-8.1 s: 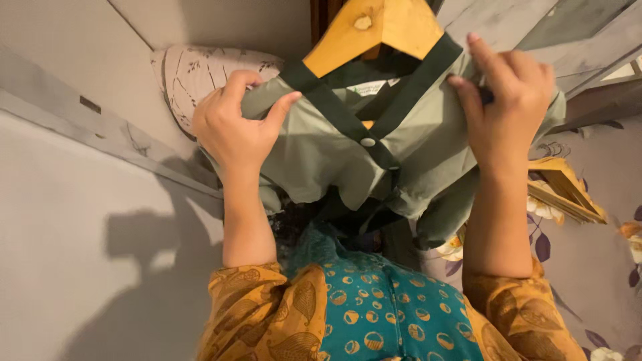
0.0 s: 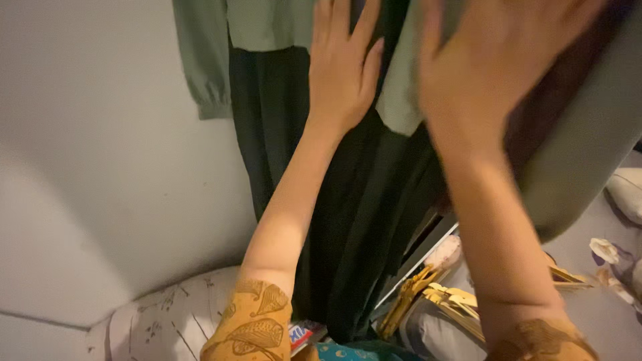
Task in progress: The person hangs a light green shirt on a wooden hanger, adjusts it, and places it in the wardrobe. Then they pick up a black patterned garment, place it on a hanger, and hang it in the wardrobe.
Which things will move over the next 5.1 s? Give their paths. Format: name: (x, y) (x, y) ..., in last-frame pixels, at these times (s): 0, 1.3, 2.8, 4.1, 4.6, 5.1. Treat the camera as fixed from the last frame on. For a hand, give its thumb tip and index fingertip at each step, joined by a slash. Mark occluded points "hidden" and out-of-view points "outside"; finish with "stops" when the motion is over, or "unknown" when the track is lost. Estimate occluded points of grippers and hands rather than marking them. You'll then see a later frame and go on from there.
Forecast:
light and dark green garment on wooden hanger: (336, 140) (305, 233) (271, 142) hidden hidden (299, 252)
left hand: (373, 44)/(366, 4) (305, 147)/(270, 107) (253, 133)/(250, 126) unknown
right hand: (431, 35)/outside (309, 156)/(356, 105) (282, 168)/(299, 139) unknown

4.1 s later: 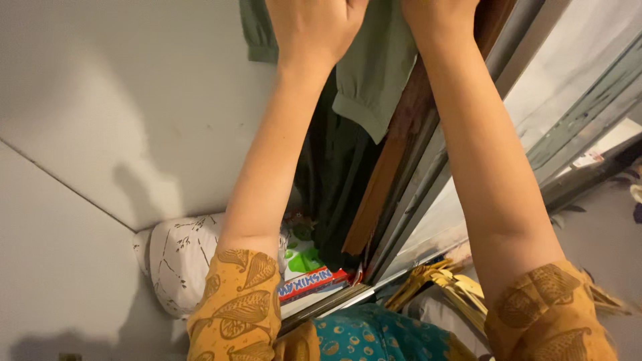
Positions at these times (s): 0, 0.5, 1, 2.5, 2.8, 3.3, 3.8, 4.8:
light and dark green garment on wooden hanger: hidden hidden (373, 196) outside stops

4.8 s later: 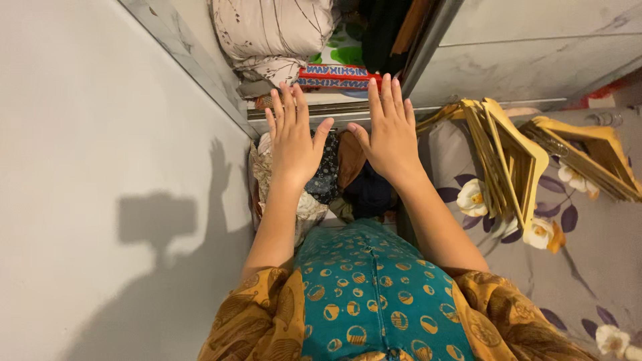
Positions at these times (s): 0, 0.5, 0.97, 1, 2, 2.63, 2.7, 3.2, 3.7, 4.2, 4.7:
left hand: (330, 119)/(294, 85) (335, 129)/(302, 91) (347, 137)/(316, 92) (349, 138)/(317, 93) (358, 145)/(340, 111) (389, 116)/(376, 80) (393, 114)/(381, 79) (435, 127)/(431, 91) (483, 162)/(492, 131) (483, 172)/(499, 144) (482, 161)/(506, 153)
right hand: (350, 126)/(375, 80) (349, 132)/(371, 88) (350, 140)/(368, 88) (351, 141)/(370, 87) (364, 147)/(394, 111) (395, 114)/(431, 84) (399, 113)/(436, 84) (442, 127)/(483, 108) (489, 161)/(526, 153) (491, 173)/(521, 163) (487, 193)/(514, 179)

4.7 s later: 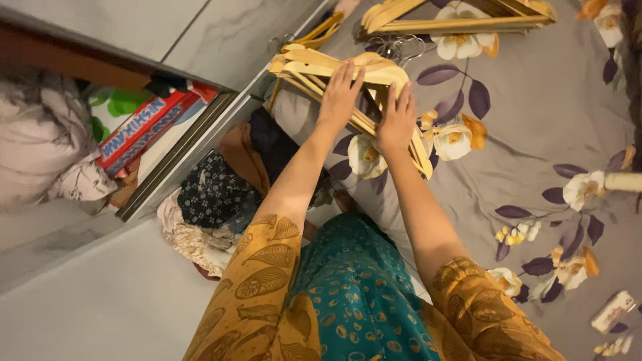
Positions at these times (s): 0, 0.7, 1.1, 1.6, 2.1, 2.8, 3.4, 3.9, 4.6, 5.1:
pale wooden hanger: (386, 76) (378, 76) (378, 73) (365, 79) (325, 102) (290, 117) (278, 117) (273, 108) (250, 134) (271, 139)
left hand: (351, 90)/(363, 63) (355, 76)/(362, 62) (356, 75)/(363, 61) (333, 89)/(345, 65) (313, 115)/(295, 106) (280, 133)/(263, 132) (274, 140)/(259, 147) (274, 135)/(261, 149) (256, 167)/(238, 171) (277, 182)/(253, 178)
right hand: (384, 112)/(394, 80) (392, 112)/(391, 78) (396, 108)/(393, 75) (392, 106)/(382, 76) (344, 119)/(347, 89) (312, 125)/(303, 97) (302, 120)/(281, 97) (298, 110)/(271, 88) (277, 134)/(244, 112) (303, 142)/(269, 119)

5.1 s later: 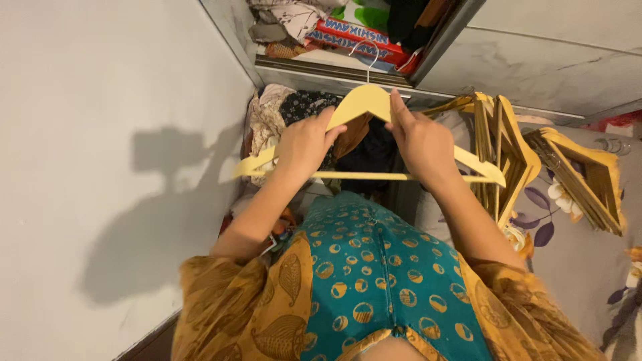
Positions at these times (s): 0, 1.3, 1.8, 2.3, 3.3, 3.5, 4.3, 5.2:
pale wooden hanger: (366, 106) (362, 118) (359, 119) (359, 118) (369, 114) (367, 110) (334, 94) (296, 118)
left hand: (344, 129)/(332, 110) (346, 131)/(341, 108) (345, 133)/(339, 110) (342, 133)/(330, 117) (343, 130)/(332, 121) (342, 127)/(332, 119) (313, 106)/(305, 102) (256, 124)/(253, 128)
right hand: (388, 127)/(394, 90) (375, 132)/(388, 124) (372, 133)/(389, 132) (370, 132)/(389, 133) (378, 127)/(400, 130) (378, 124)/(400, 127) (339, 102)/(357, 104) (299, 121)/(315, 123)

